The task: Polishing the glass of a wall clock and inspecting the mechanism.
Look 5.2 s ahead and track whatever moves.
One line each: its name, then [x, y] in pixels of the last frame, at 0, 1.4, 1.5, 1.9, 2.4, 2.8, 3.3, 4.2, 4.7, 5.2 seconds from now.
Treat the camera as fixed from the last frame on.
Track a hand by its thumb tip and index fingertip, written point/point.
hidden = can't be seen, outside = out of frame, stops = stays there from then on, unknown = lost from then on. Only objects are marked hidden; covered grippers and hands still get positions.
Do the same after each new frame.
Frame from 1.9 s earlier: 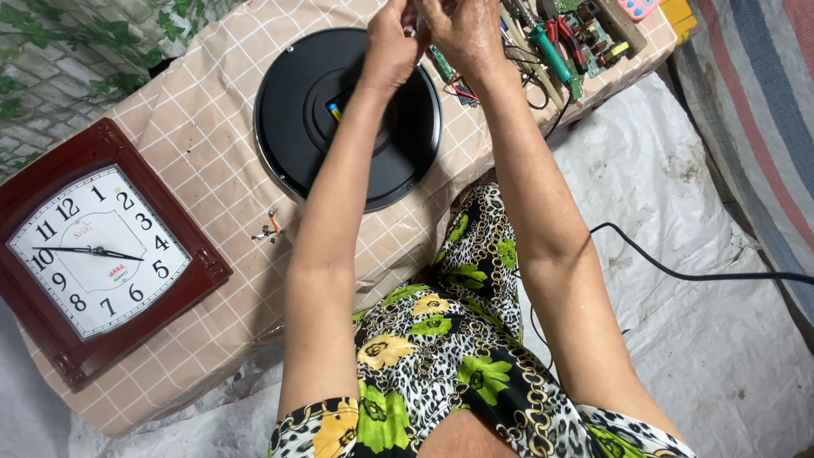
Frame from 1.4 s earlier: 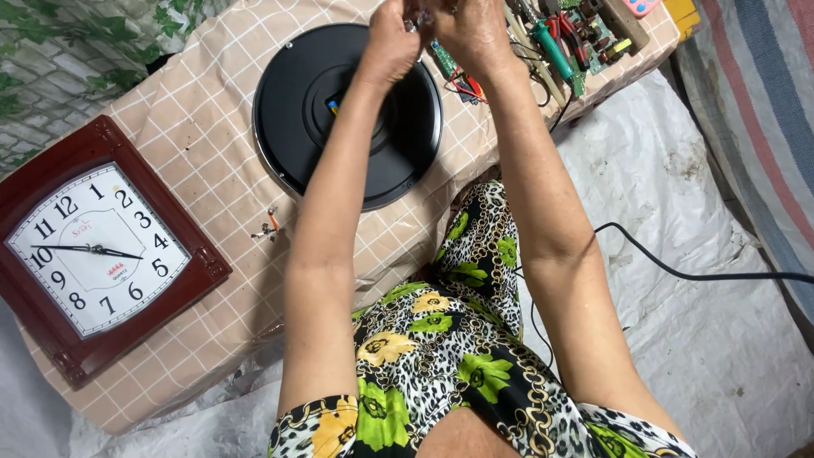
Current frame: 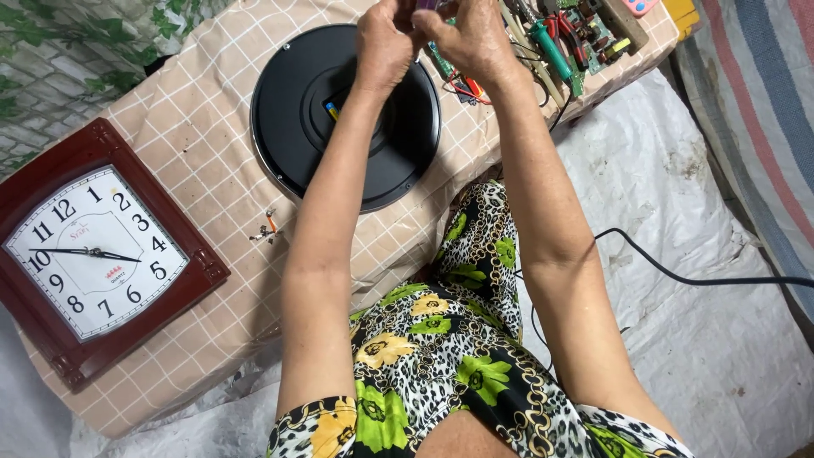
purple-handled screwdriver: [426, 6] [438, 12] [437, 14] [444, 21] [485, 63] [495, 90] [507, 123] [402, 131] [458, 83] [480, 76]
left hand: [431, 28]/[429, 12] [433, 37]/[429, 13] [436, 38]/[435, 25] [429, 57]/[428, 24] [410, 46]/[413, 40] [413, 41]/[414, 36] [316, 100]/[300, 98] [281, 174]/[262, 150] [292, 156]/[265, 136] [284, 114]/[257, 99]
right hand: [425, 16]/[429, 3] [427, 21]/[440, 0] [430, 26]/[436, 9] [437, 34]/[440, 13] [476, 66]/[486, 17] [484, 99]/[501, 56] [498, 110]/[525, 76] [387, 125]/[401, 86] [448, 68]/[473, 35] [469, 66]/[493, 38]

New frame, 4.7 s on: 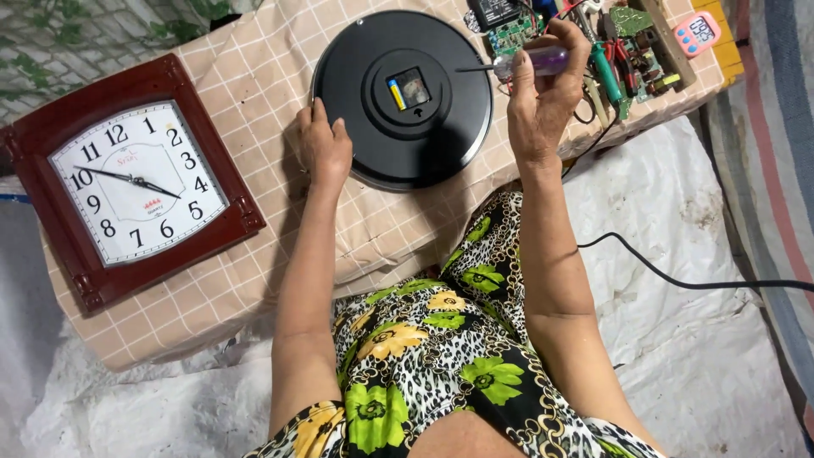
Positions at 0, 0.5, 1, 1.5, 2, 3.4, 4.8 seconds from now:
round black wall clock: [402, 98] [396, 88] [396, 92] [395, 87] [387, 90] [371, 112] [381, 104]
purple-handled screwdriver: [525, 64] [542, 66] [543, 68] [538, 97] [565, 79] [487, 13] [481, 9]
left hand: [335, 120]/[313, 96] [335, 78]/[312, 60] [343, 67]/[315, 52] [353, 32]/[346, 8] [398, 29]/[369, 1] [406, 69]/[402, 27] [448, 41]/[470, 33]
right hand: [517, 50]/[552, 17] [532, 56]/[564, 29] [530, 62]/[555, 37] [528, 88]/[552, 57] [552, 73]/[588, 41] [473, 14]/outside [470, 13]/outside

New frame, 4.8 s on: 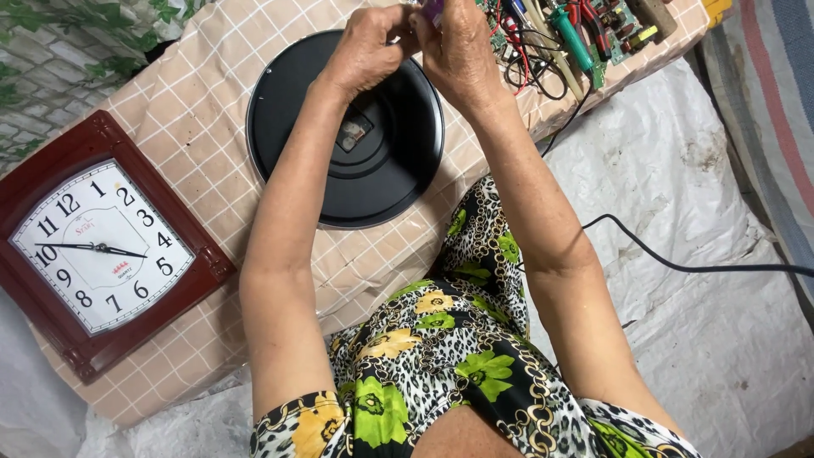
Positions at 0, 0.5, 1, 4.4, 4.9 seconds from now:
purple-handled screwdriver: [431, 10] [414, 3] hidden hidden hidden
left hand: [404, 46]/[426, 33] [415, 20]/[421, 15] [416, 18]/outside outside [419, 13]/outside
right hand: [420, 16]/outside [406, 3]/outside [405, 3]/outside unknown

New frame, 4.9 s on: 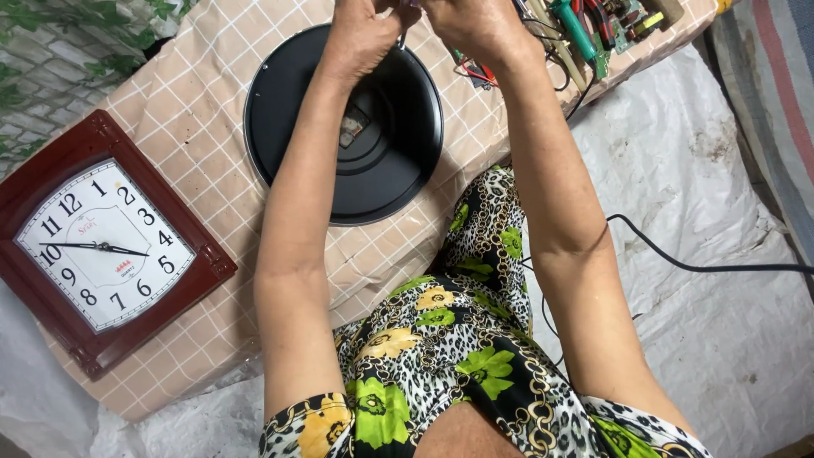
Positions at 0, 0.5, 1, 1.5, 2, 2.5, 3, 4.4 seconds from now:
purple-handled screwdriver: hidden hidden hidden [409, 15] [411, 13] [423, 17] [477, 67] [496, 133]
left hand: [418, 12]/outside [414, 17]/outside [420, 19]/[407, 6] [414, 34]/[413, 10] [424, 38]/[422, 12] [429, 42]/[422, 19] [394, 41]/[394, 39] [394, 54]/[395, 41]

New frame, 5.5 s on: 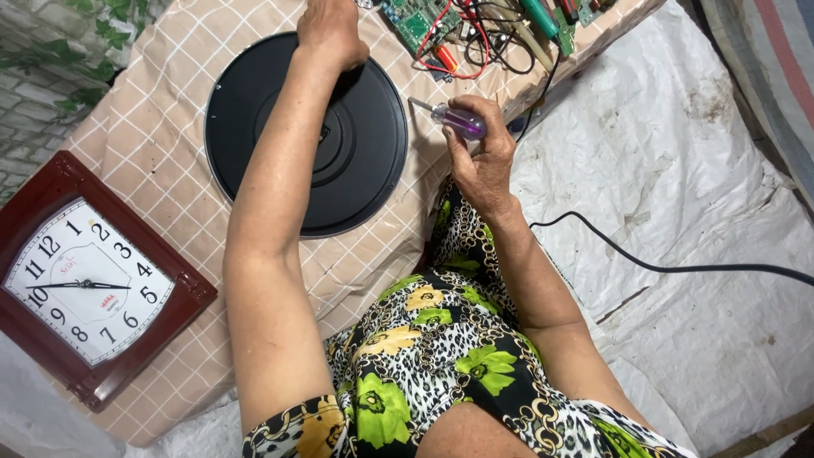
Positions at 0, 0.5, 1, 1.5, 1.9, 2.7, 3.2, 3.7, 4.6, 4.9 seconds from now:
small dark metal part: [365, 4] [365, 4] [365, 4] [365, 4] [365, 4] [365, 4] [365, 4] [365, 4] [348, 2] outside
left hand: [349, 42]/[348, 23] [353, 42]/[351, 35] [352, 39]/[352, 34] [351, 41]/[349, 38] [351, 34]/[344, 30] [286, 32]/[291, 36] [206, 181]/[204, 178] [289, 59]/[279, 35] outside/[345, 8] outside/[351, 8]

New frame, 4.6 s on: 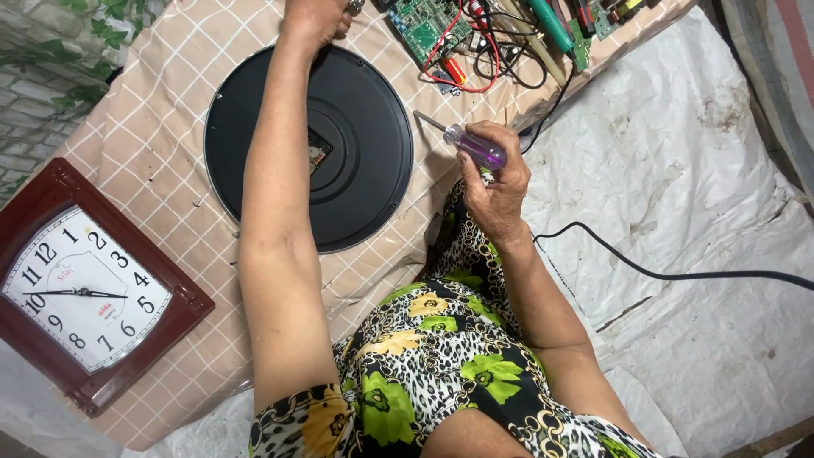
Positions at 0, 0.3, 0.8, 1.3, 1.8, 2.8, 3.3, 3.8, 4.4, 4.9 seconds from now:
round black wall clock: [309, 149] [309, 149] [309, 149] [309, 149] [314, 149] [318, 158] [325, 154] [324, 145] stops
purple-handled screwdriver: [472, 144] [471, 144] [472, 147] [470, 151] [465, 156] [459, 132] [474, 153] [493, 148] [473, 155] [497, 174]
left hand: outside/[351, 11] outside/[357, 12] outside/[355, 4] [339, 5]/outside [335, 159]/[276, 121] [342, 199]/[257, 182] [332, 202]/[246, 154] [321, 169]/[255, 108] [278, 133]/[228, 111] [297, 24]/outside
right hand: [454, 153]/[474, 129] [455, 155]/[474, 131] [455, 152]/[470, 137] [455, 156]/[469, 141] [449, 160]/[460, 144] [439, 134]/[451, 114] [456, 154]/[472, 135] [475, 154]/[494, 133] [456, 163]/[474, 141] [480, 180]/[496, 161]

